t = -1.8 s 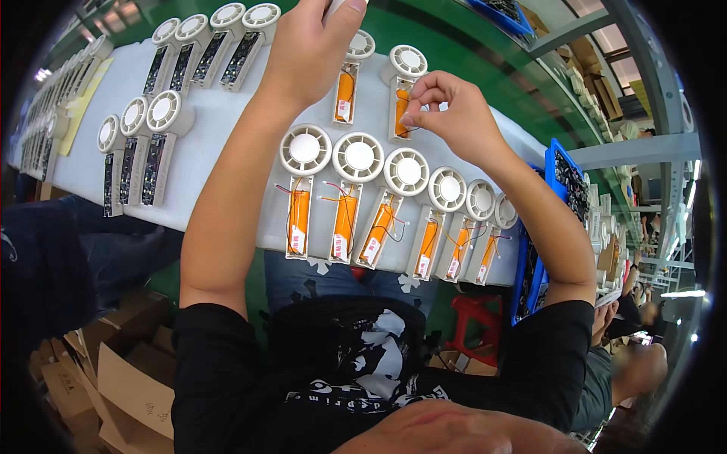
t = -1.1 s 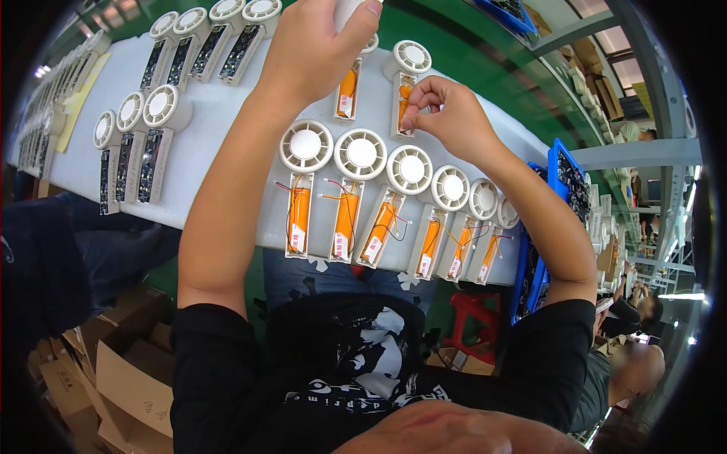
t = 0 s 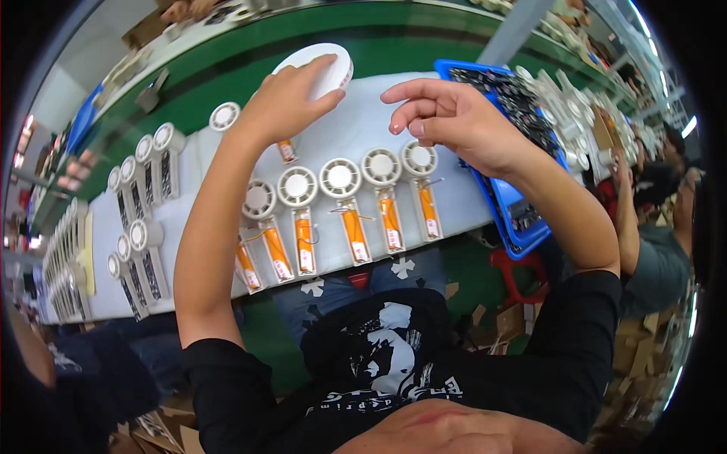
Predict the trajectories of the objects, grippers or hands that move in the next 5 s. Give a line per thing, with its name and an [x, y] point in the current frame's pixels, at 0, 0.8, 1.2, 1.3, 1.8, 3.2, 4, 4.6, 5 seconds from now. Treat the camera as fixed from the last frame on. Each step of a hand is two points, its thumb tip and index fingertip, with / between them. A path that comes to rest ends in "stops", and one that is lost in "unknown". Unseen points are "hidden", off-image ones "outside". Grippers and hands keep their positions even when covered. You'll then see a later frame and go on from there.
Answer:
white tape roll: [316, 73] [353, 112] stops
black circuit board: hidden hidden hidden hidden hidden hidden [535, 165] [209, 289] [216, 256]
left hand: [340, 95]/[329, 63] [291, 140]/[319, 79] [349, 176]/[337, 90] [357, 180]/[340, 92] [347, 189]/[392, 128] [420, 258]/[417, 250] [447, 326]/[442, 307] [190, 293]/[200, 268] [216, 246]/[215, 230]
right hand: [412, 133]/[381, 104] [340, 305]/[353, 189] [363, 302]/[389, 189] [368, 295]/[396, 184] [409, 318]/[438, 248] [561, 192]/[563, 178] [529, 186]/[551, 162] [287, 261]/[272, 248] [244, 246]/[229, 245]

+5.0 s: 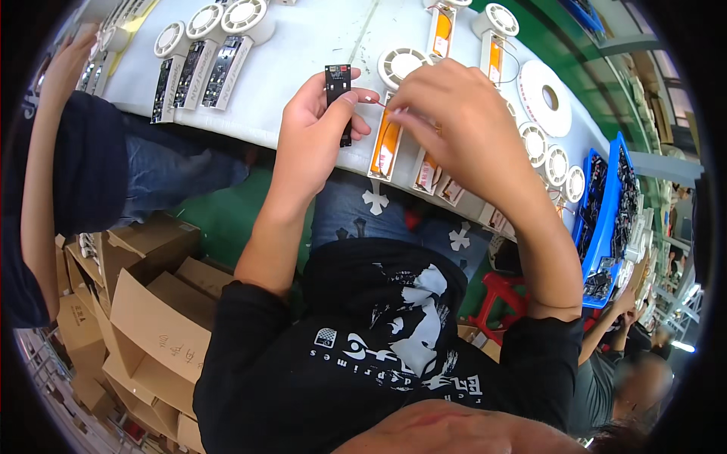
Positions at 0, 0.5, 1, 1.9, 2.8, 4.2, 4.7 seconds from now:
black circuit board: [338, 104] [347, 115] [355, 134] stops
left hand: [354, 94]/[359, 77] [337, 98]/[361, 78] [356, 113]/[370, 100] [362, 118]/[374, 107] stops
right hand: [406, 122]/[395, 108] [396, 110]/[388, 100] [392, 107]/[393, 97] [391, 109]/[388, 96] [424, 137]/[406, 111] [386, 102]/[387, 95] [385, 103]/[385, 96]

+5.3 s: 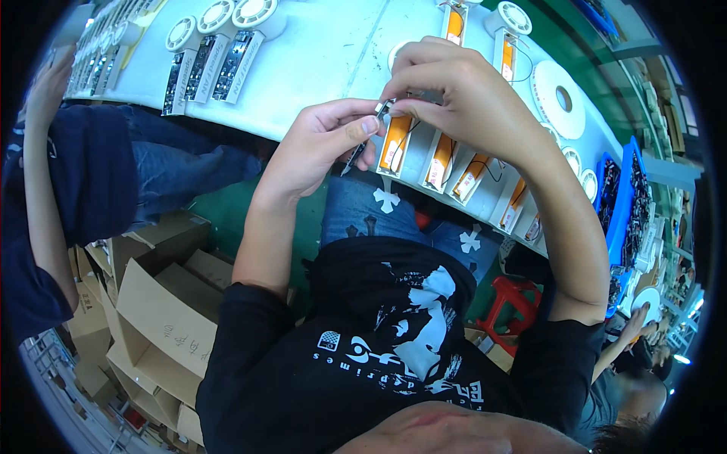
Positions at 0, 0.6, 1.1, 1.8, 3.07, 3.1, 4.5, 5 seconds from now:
white handheld fan with open handle: [401, 116] [401, 116] [401, 116] [388, 95] [374, 94] [372, 94] [368, 85] [370, 87]
black circuit board: [367, 136] [364, 135] [439, 105] hidden [395, 104] [393, 105] [389, 102] [388, 110]
left hand: [374, 119]/[391, 114] [369, 115]/[383, 91] [375, 58]/[394, 21] [385, 84]/[388, 41] [364, 82]/[356, 35] [362, 80]/[353, 33] [365, 89]/[313, 31] [374, 92]/[322, 25]
right hand: [398, 106]/[393, 92] [402, 100]/[404, 81] [441, 113]/[437, 88] [440, 111]/[452, 104] [392, 117]/[416, 103] [390, 119]/[415, 105] [385, 113]/[398, 90] [412, 143]/[393, 90]

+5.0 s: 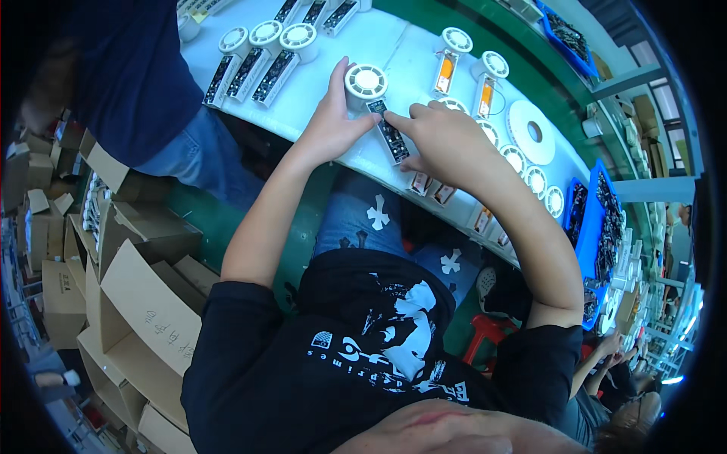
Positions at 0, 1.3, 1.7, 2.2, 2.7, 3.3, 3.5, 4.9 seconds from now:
white handheld fan with open handle: [377, 111] [377, 101] [390, 44] [382, 17] stops
black circuit board: [389, 132] [380, 106] [378, 80] [376, 50] [373, 24] stops
black circuit board: hidden hidden hidden hidden hidden [567, 292] [563, 287] [465, 336]
left hand: [378, 117]/[346, 59] [357, 90]/[347, 57] [344, 108]/[342, 98] [345, 127]/[346, 113] [330, 116]/[330, 94] [317, 98]/[310, 77] [323, 95]/[312, 78] [311, 276]/[306, 285]
right hand: [404, 160]/[394, 117] [380, 130]/[393, 111] [379, 64]/[394, 56] [353, 35]/[375, 29] [489, 71]/[499, 70] [570, 305]/[579, 290] [565, 297]/[571, 281] [465, 330]/[462, 334]

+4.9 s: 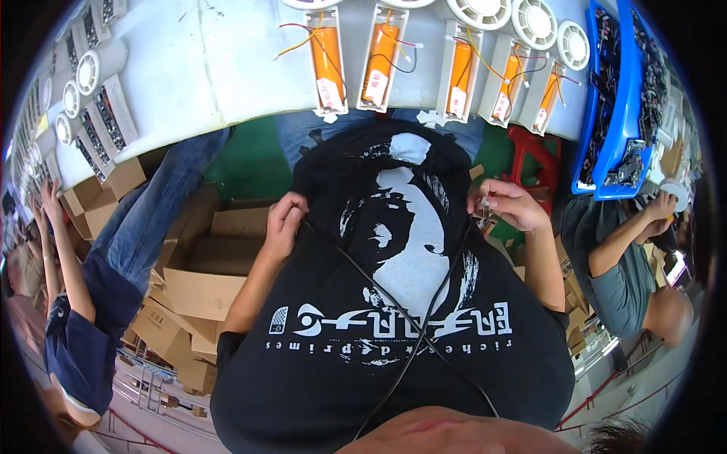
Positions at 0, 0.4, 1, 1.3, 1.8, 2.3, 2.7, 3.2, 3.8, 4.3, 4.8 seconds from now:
black circuit board: [486, 209] [490, 226] [500, 231] [510, 246] [521, 289] [511, 276] [503, 277] [419, 141] [214, 56] [259, 62] [249, 54]
left hand: [300, 209]/[303, 213] [284, 204]/[295, 214] [282, 207]/[291, 225] [290, 219]/[297, 233] [353, 293]/[359, 272] [385, 291]/[392, 287] [393, 306]/[410, 287] [310, 131]/[317, 102] [217, 45]/[236, 24] [246, 48]/[280, 25] [235, 43]/[264, 18]
right hand: [485, 202]/[484, 204] [488, 225]/[488, 225] [499, 227]/[499, 226] [509, 242]/[507, 238] [526, 285]/[518, 282] [512, 283]/[507, 281] [502, 282]/[498, 274] [423, 141]/[424, 126] [357, 53]/[348, 15] [317, 61]/[309, 21] [317, 39]/[308, 23]

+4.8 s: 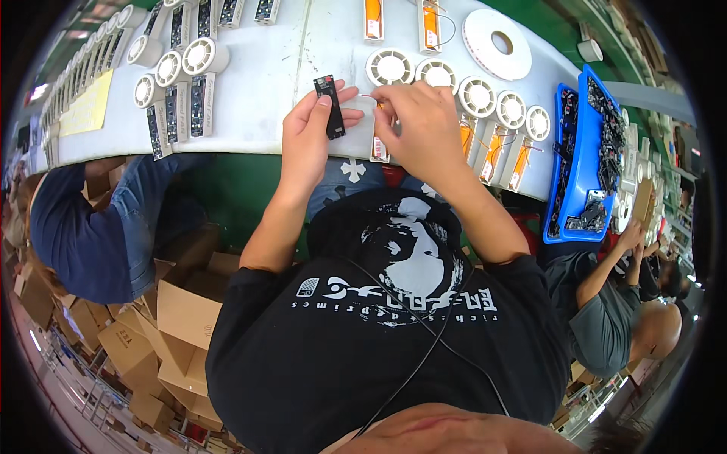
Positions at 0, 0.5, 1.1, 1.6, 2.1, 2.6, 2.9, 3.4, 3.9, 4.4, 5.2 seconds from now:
black circuit board: [329, 107] [344, 125] [354, 133] [354, 135] [354, 136] [353, 136] [353, 136] [355, 133] stops
left hand: [324, 94]/[344, 84] [337, 111]/[361, 103] [355, 122]/[368, 116] [361, 127]/[371, 126] [362, 132]/[372, 130] [358, 128]/[370, 117] stops

